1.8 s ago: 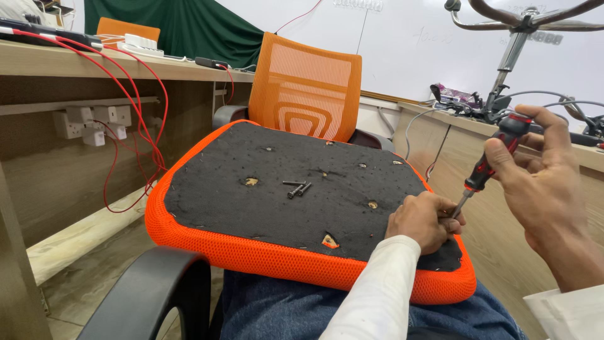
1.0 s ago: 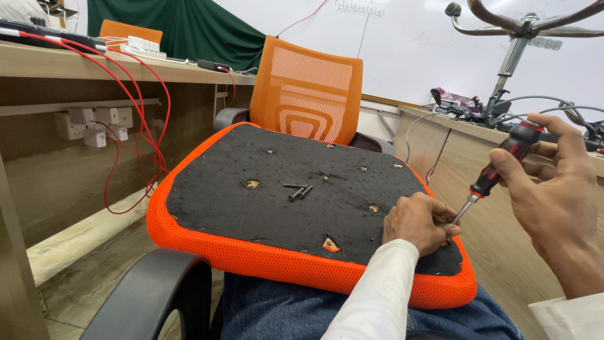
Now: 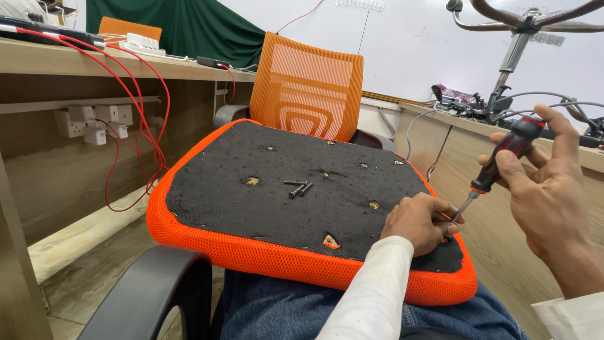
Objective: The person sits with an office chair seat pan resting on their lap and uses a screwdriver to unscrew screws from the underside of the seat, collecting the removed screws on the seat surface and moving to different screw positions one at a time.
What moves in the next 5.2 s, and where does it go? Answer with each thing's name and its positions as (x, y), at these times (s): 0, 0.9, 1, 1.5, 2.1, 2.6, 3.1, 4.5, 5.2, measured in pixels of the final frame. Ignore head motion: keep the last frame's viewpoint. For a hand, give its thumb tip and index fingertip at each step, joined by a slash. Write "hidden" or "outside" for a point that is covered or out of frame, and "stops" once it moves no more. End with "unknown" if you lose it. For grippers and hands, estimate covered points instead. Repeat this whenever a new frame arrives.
right hand: (502, 155)/(537, 111) (477, 164)/(524, 110) (481, 165)/(534, 110) (482, 166)/(540, 119) (496, 161)/(553, 126) (508, 155)/(558, 126) (493, 157)/(536, 119) (522, 154)/(549, 116) (515, 153)/(545, 115)

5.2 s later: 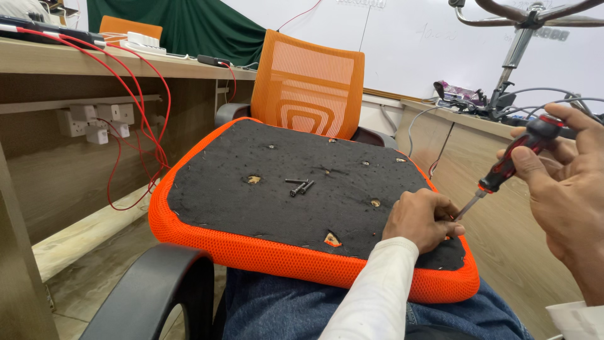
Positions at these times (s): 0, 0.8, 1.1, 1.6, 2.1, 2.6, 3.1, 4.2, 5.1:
right hand: (517, 150)/(549, 111) (534, 144)/(550, 113) (507, 148)/(551, 113) (505, 154)/(558, 120) (516, 147)/(555, 114) (534, 146)/(556, 112) (533, 148)/(570, 113) (534, 143)/(560, 108) (538, 143)/(565, 105)

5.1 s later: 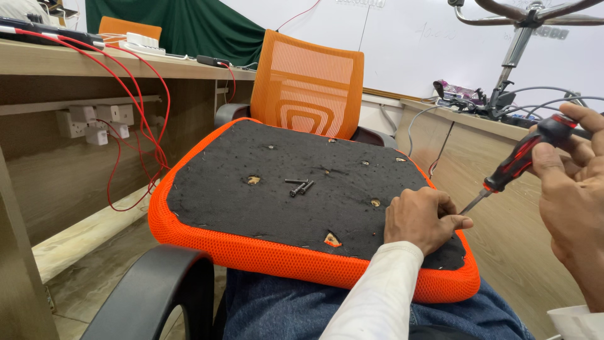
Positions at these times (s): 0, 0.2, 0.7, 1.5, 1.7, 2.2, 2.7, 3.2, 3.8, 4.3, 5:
left hand: (468, 225)/(451, 217) (466, 223)/(468, 214) (463, 221)/(469, 211) (466, 226)/(461, 215) (466, 224)/(458, 214) (466, 229)/(456, 215) (463, 230)/(459, 219) (466, 225)/(469, 213) (468, 224)/(467, 216) (468, 227)/(457, 217) (469, 226)/(469, 218)
right hand: (538, 142)/(566, 104) (525, 145)/(560, 111) (527, 147)/(547, 105) (512, 152)/(553, 118) (531, 140)/(555, 101) (531, 145)/(566, 108) (541, 139)/(576, 112) (543, 140)/(569, 112) (546, 140)/(564, 108) (542, 141)/(567, 108) (549, 140)/(580, 118)

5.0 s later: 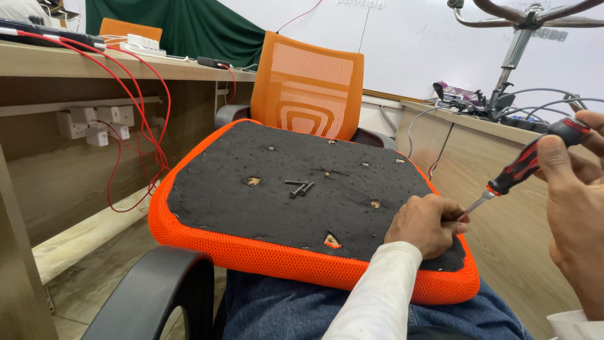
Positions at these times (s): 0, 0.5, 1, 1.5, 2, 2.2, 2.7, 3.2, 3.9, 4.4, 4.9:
red and black screwdriver: (518, 170) (515, 171) (511, 170) (513, 170) (512, 168) (507, 165) (509, 165) (508, 167) (512, 169) (507, 165) (518, 171)
left hand: (469, 228)/(468, 219) (465, 232)/(456, 220) (462, 229)/(460, 222) (465, 231)/(459, 225) (466, 228)/(461, 222) (466, 227)/(459, 223) (467, 227)/(459, 221) (466, 227)/(460, 221) (457, 238)/(461, 217) (460, 233)/(461, 217) (460, 229)/(460, 221)
right hand: (548, 142)/(578, 120) (519, 153)/(569, 121) (518, 151)/(565, 119) (527, 148)/(566, 120) (524, 143)/(565, 118) (539, 137)/(560, 111) (539, 136)/(569, 107) (536, 137)/(570, 110) (546, 137)/(578, 111) (527, 135)/(561, 104) (528, 143)/(579, 121)

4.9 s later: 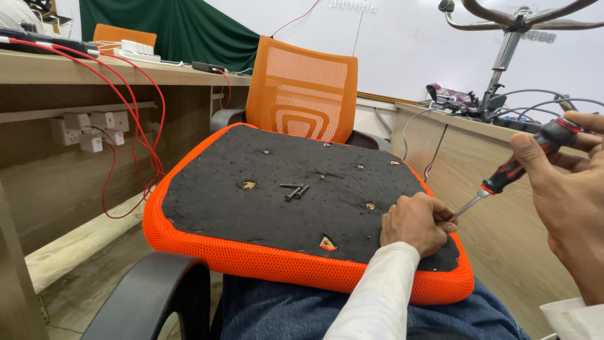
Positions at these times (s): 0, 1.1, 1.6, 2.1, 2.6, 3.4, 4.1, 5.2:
red and black screwdriver: (510, 171) (503, 167) (494, 166) (497, 169) (499, 169) (501, 166) (498, 165) (484, 163)
right hand: (518, 143)/(567, 121) (520, 144)/(555, 116) (494, 150)/(539, 111) (488, 160)/(535, 110) (481, 165)/(537, 112) (494, 150)/(543, 107) (529, 144)/(547, 108) (499, 143)/(521, 103)

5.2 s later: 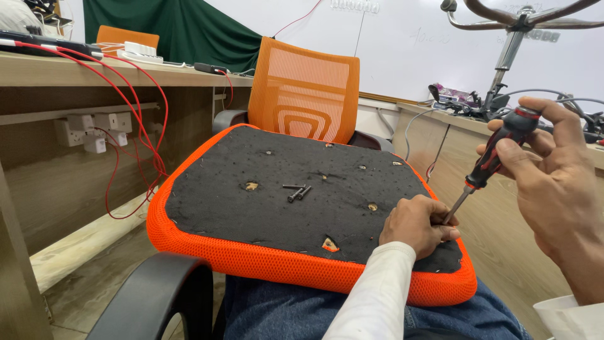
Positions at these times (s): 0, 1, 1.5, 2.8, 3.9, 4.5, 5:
red and black screwdriver: (487, 164) (474, 162) (482, 163) (491, 167) (504, 169) (502, 161) (491, 173)
black metal screw: hidden hidden hidden (451, 233) (445, 230) (435, 202) (409, 199)
left hand: (456, 234)/(454, 226) (456, 234)/(450, 224) (455, 233)/(451, 223) (458, 246)/(459, 227) (449, 237)/(454, 218) (428, 217)/(436, 198) (411, 210)/(415, 198)
right hand: (502, 144)/(524, 103) (471, 160)/(502, 104) (478, 161)/(516, 105) (480, 162)/(524, 105) (499, 159)/(554, 111) (504, 154)/(568, 105) (501, 170)/(561, 141)

